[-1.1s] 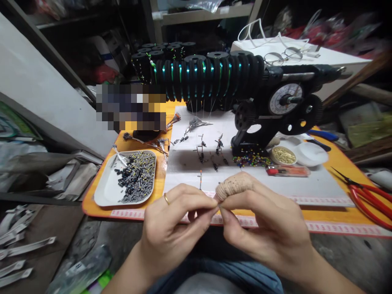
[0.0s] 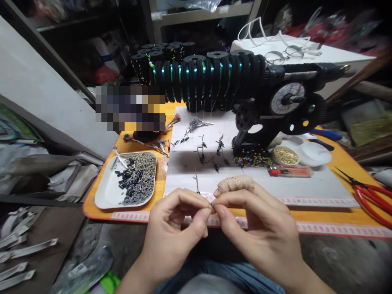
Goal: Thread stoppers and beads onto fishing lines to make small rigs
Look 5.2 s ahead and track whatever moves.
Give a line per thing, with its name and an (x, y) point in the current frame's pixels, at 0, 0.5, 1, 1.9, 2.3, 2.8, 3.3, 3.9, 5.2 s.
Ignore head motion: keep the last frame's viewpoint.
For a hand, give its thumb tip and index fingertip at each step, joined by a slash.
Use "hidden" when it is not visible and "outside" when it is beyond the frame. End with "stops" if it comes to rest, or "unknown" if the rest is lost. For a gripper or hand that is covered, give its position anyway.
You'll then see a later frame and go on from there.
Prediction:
fishing line rig with black sleeve and stoppers: (198, 193) (194, 191) (204, 190) (207, 192) (209, 192) (200, 187) (207, 179) (218, 175) (234, 179)
left hand: (210, 211)/(207, 213) (206, 222)/(216, 218) (212, 211)/(216, 219) (218, 218)/(226, 225) (219, 215)/(223, 219) (211, 210)/(227, 202) (213, 197)/(219, 196) (210, 196)/(214, 199) (210, 193)/(214, 196)
right hand: (219, 209)/(217, 208) (224, 215)/(222, 217) (227, 219)/(223, 217) (230, 216)/(229, 224) (241, 221)/(228, 217) (233, 211)/(231, 211) (235, 198)/(233, 197) (237, 197)/(236, 196) (250, 198)/(246, 195)

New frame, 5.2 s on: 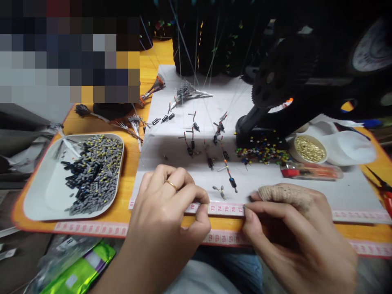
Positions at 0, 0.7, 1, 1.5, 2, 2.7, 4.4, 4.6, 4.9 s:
fishing line rig with black sleeve and stoppers: (232, 182) (226, 179) (219, 210) (223, 229) (215, 228) (219, 232) (190, 219) (189, 221) (180, 234)
red-handled pliers: (385, 193) (385, 193) (385, 193) (385, 193) (385, 193) outside hidden hidden hidden
left hand: (196, 200)/(202, 206) (199, 221)/(207, 230) (199, 265)/(220, 270) (257, 270)/(263, 281) (247, 257)/(261, 270) (260, 264)/(258, 256) (209, 257)/(221, 225) (211, 265)/(226, 254) (200, 278)/(215, 250)
right hand: (251, 208)/(248, 208) (261, 224)/(259, 220) (267, 282)/(263, 287) outside outside outside unknown

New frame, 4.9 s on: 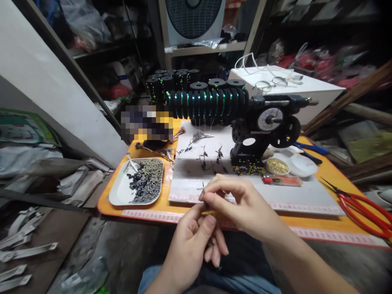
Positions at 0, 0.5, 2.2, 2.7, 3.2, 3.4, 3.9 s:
fishing line rig with black sleeve and stoppers: (204, 194) (211, 174) hidden hidden hidden hidden hidden
fishing line rig with black sleeve and stoppers: hidden hidden (191, 208) (195, 198) (199, 188) stops
left hand: (214, 210)/(222, 214) (213, 235)/(220, 254) unknown
right hand: (202, 193)/(202, 201) (212, 187)/(213, 198) (189, 260)/(182, 261) unknown

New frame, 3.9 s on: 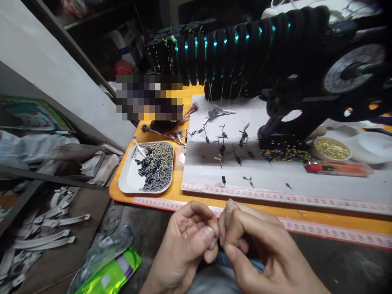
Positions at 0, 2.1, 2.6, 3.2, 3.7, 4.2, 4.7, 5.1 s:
fishing line rig with black sleeve and stoppers: (224, 180) hidden hidden (231, 171) (225, 172) (223, 173) (219, 167) (223, 181)
small gold swivel: hidden hidden hidden (307, 215) (269, 234) (263, 240) (257, 244) hidden
right hand: (230, 247)/(235, 261) (340, 143)/(331, 145) (353, 143)/(336, 145) (305, 214)/(313, 208) (269, 234)/(274, 239) (263, 245)/(272, 248) (262, 243)/(257, 249) (301, 281)/outside

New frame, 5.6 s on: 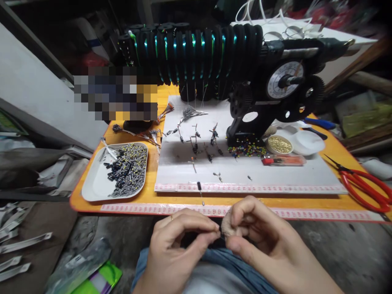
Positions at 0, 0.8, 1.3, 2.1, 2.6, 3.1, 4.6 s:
fishing line rig with black sleeve and stoppers: (199, 186) (203, 190) (195, 181) (212, 193) (204, 190) (189, 191) (185, 188)
left hand: (213, 234)/(217, 232) (214, 245)/(215, 223) (218, 231)/(252, 229) (225, 221)/(248, 194) (219, 220)/(233, 224) (195, 211)/(200, 219) (201, 216)/(209, 216)
right hand: (226, 232)/(231, 230) (223, 232)/(236, 235) (228, 210)/(226, 213) (251, 221)/(257, 221) (239, 218)/(244, 209) (241, 228)/(218, 225) (251, 219)/(252, 243)

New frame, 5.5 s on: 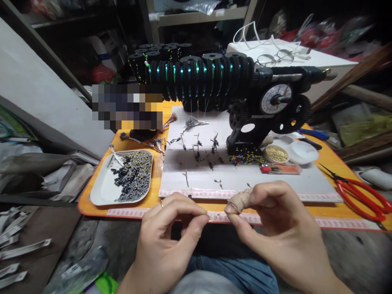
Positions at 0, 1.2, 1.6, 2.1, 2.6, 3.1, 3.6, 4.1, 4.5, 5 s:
fishing line rig with black sleeve and stoppers: (190, 196) (195, 194) (198, 192) (191, 192) (198, 190) (195, 192) (194, 197) (195, 195) (200, 193) (198, 195)
small gold swivel: hidden hidden hidden hidden (206, 213) hidden hidden hidden hidden (218, 221)
left hand: (199, 219)/(205, 224) (208, 212)/(207, 219) (213, 214)/(209, 223) (206, 220)/(217, 219) (207, 209)/(203, 214) (206, 214)/(209, 218) (207, 225)/(217, 219) (207, 219)/(212, 224) (215, 222)/(217, 229) (215, 223)/(218, 224)
right hand: (236, 215)/(255, 206) (217, 215)/(212, 213) (221, 223)/(214, 222) (218, 218)/(219, 221) (214, 213)/(209, 212) (218, 213)/(212, 213) (222, 220)/(219, 221) (222, 219)/(219, 223) (216, 222)/(217, 233) (228, 222)/(218, 217)

